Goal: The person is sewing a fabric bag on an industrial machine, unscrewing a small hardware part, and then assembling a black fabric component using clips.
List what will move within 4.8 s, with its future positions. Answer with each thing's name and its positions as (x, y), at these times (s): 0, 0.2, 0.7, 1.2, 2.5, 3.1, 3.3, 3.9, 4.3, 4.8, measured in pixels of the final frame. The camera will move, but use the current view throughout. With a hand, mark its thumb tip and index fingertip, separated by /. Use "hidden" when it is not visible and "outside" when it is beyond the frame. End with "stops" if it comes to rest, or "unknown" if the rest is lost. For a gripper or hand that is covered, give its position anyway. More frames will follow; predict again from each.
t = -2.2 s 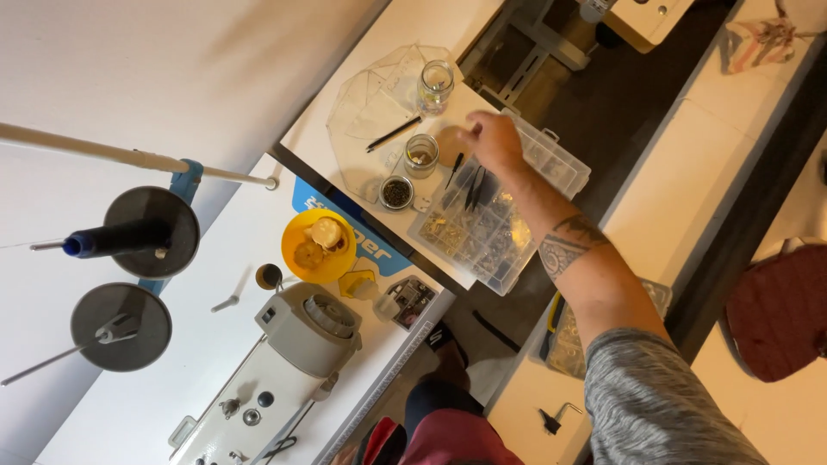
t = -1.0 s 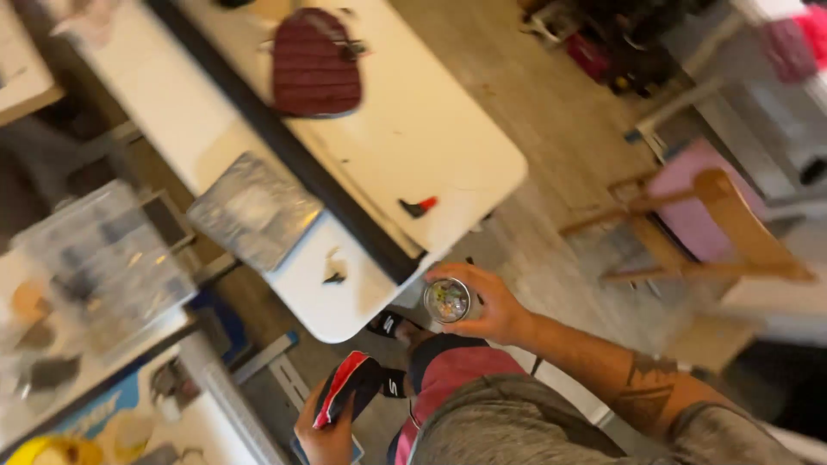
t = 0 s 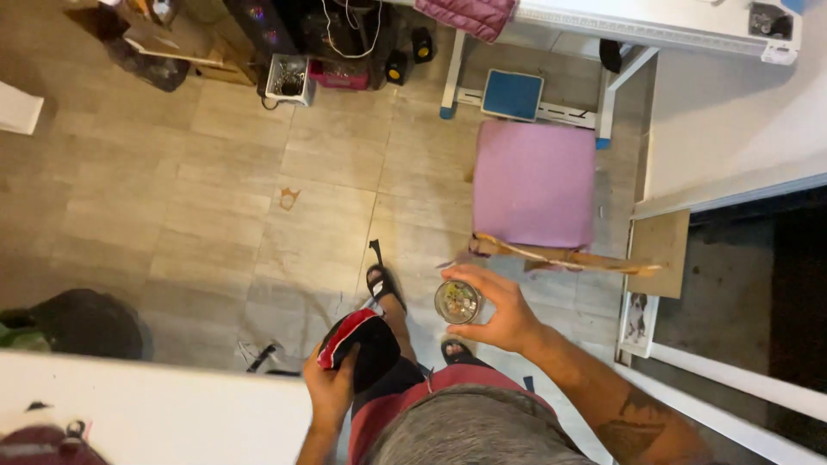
small clear glass jar: (457, 301) (450, 211) (474, 61) outside outside outside outside outside outside outside
bunch of colourful sewing clips: (457, 301) (449, 208) (473, 53) outside outside outside outside outside outside outside
curved black fabric piece with pink reverse: (360, 344) (349, 229) (398, 7) outside outside outside outside outside outside outside
curved black fabric piece with pink reverse: (354, 338) (346, 226) (397, 11) outside outside outside outside outside outside outside
left hand: (354, 345)/(348, 333) (345, 222)/(337, 210) outside outside outside outside outside outside outside outside
right hand: (444, 330)/(448, 278) (431, 235)/(446, 185) (447, 67)/(480, 37) outside outside outside outside outside outside outside

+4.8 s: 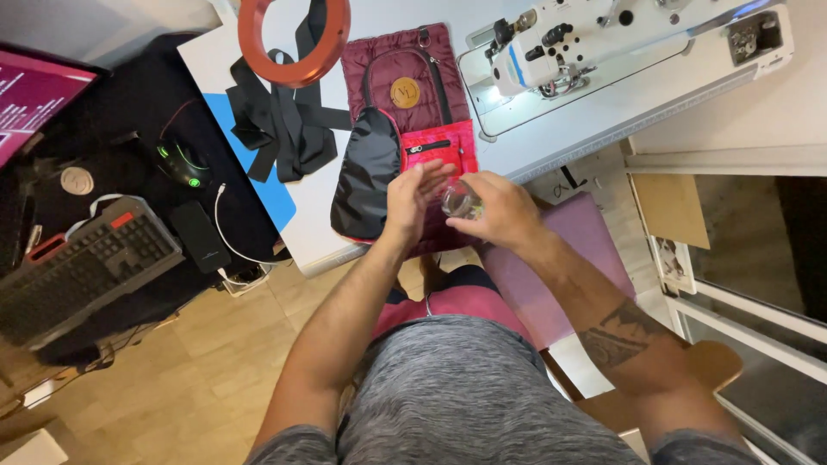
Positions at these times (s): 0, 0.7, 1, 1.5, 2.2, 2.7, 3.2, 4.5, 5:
small clear glass jar: (461, 201) (439, 173) (444, 167) (447, 162) (504, 169) (642, 98) (642, 88) outside outside
bunch of colourful sewing clips: (469, 207) (436, 174) (437, 163) (435, 147) (424, 157) (395, 260) (381, 287) (335, 303) (318, 305)
left hand: (419, 166)/(440, 159) (419, 142)/(445, 133) (422, 135)/(445, 123) (420, 127)/(438, 120) (410, 137)/(426, 137) (388, 232)/(406, 236) (376, 263)/(391, 268) (332, 281)/(342, 286) (319, 285)/(326, 287)
right hand: (449, 221)/(458, 180) (425, 197)/(457, 164) (425, 190)/(460, 164) (422, 180)/(455, 158) (487, 174)/(520, 151) (623, 90)/(667, 89) (615, 101)/(662, 102) outside outside

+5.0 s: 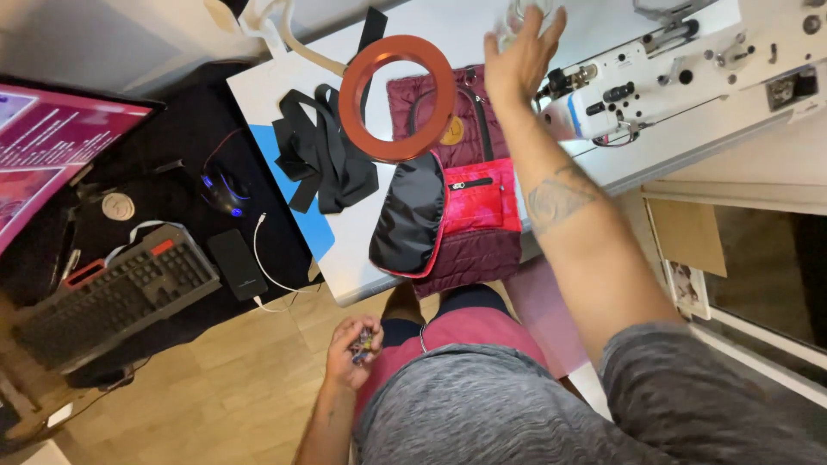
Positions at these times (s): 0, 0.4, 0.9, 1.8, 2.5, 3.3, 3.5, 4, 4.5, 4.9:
bunch of colourful sewing clips: (362, 345) (366, 323) (376, 369) outside outside outside outside outside outside outside
maroon quilted bag panel with pink pocket: (465, 183) (465, 183) (452, 199) outside outside outside outside outside outside outside
curved black fabric piece with pink reverse: (408, 216) (411, 221) (458, 203) outside outside outside outside outside outside outside
curved black fabric piece with pink reverse: (412, 218) (416, 224) (460, 208) outside outside outside stops
left hand: (362, 325)/(370, 327) (367, 302)/(378, 305) (373, 353)/(379, 359) outside outside outside outside outside outside outside
right hand: (492, 33)/(525, 9) (432, 184)/(447, 174) (482, 166)/(499, 167) outside outside outside outside outside outside outside

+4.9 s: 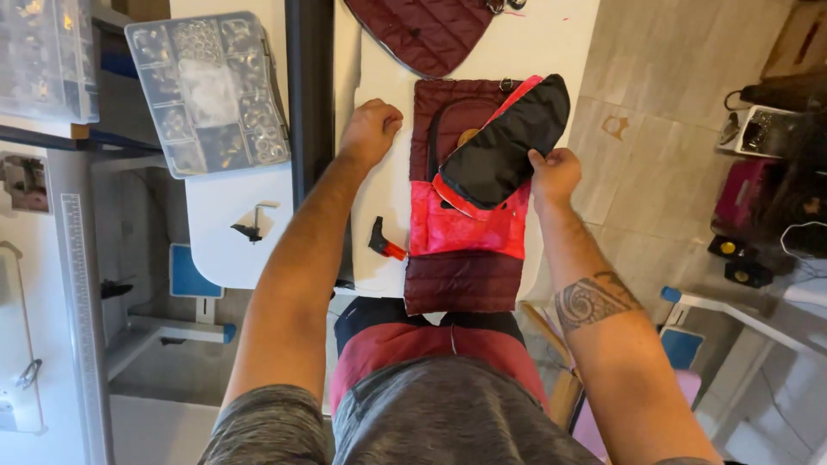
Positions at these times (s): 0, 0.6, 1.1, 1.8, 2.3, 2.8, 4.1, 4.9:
bunch of colourful sewing clips: (389, 175) (390, 113) (376, 100) stops
maroon quilted bag panel with pink pocket: (465, 207) (465, 207) (465, 207) (465, 207) (465, 207) (468, 207) (511, 307) (456, 268)
curved black fabric piece with pink reverse: (505, 142) (384, 200) (366, 172) stops
curved black fabric piece with pink reverse: (498, 145) (498, 145) (498, 145) (481, 147) (511, 180) (588, 232) (610, 288) (613, 305)
left hand: (399, 123)/(400, 122) (383, 88)/(384, 85) (491, 158)/(505, 150) (539, 145)/(544, 90) (548, 133)/(549, 135) (536, 99)/(538, 96) (673, 288)/(677, 296) (684, 316)/(683, 328)
right hand: (534, 152)/(546, 158) (415, 203)/(426, 192) (478, 177)/(481, 165) (591, 190)/(580, 204) (585, 173)/(579, 177) (648, 230)/(647, 231) (677, 299)/(697, 305) (773, 306)/(765, 291)

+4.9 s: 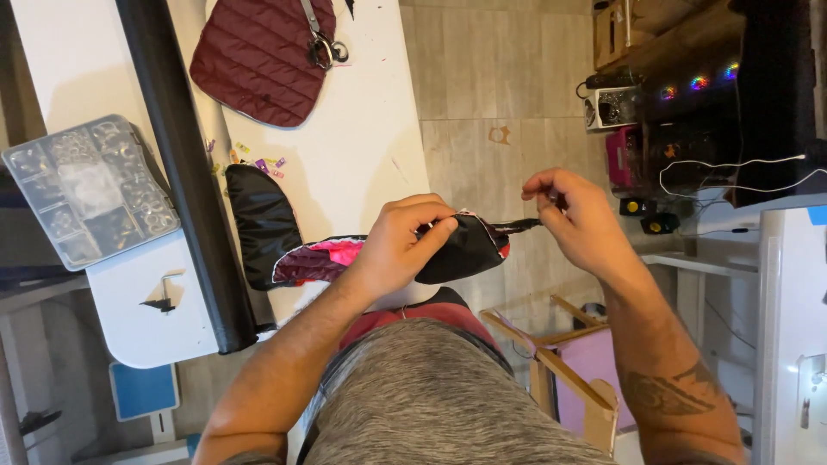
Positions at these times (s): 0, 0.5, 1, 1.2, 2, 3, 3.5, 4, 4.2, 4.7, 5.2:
maroon quilted bag panel with pink pocket: (326, 260) (324, 263) (320, 265) (316, 268) (320, 269) (330, 247) (334, 239) (323, 234) (321, 236) (299, 252) (292, 255)
curved black fabric piece with pink reverse: (460, 249) (458, 248) (453, 250) (454, 249) (450, 254) (458, 250) (458, 256) (453, 248) (451, 252) (417, 239) (405, 235)
left hand: (453, 218)/(460, 229) (452, 220)/(461, 229) (446, 223)/(454, 232) (444, 225)/(452, 231) (455, 232)/(457, 233) (452, 222)/(453, 224) (451, 221)/(453, 227) (440, 226)/(438, 217) (439, 230)/(437, 222) (416, 237)/(407, 234) (409, 235)/(396, 239)
right hand: (542, 201)/(532, 193) (523, 222)/(525, 211) (508, 220)/(494, 218) (504, 218)/(487, 197) (469, 233)/(467, 228) (478, 218)/(471, 222) (469, 217)/(467, 226) (458, 228)/(465, 224) (455, 229)/(461, 227) (431, 238)/(436, 236) (418, 235)/(422, 233)

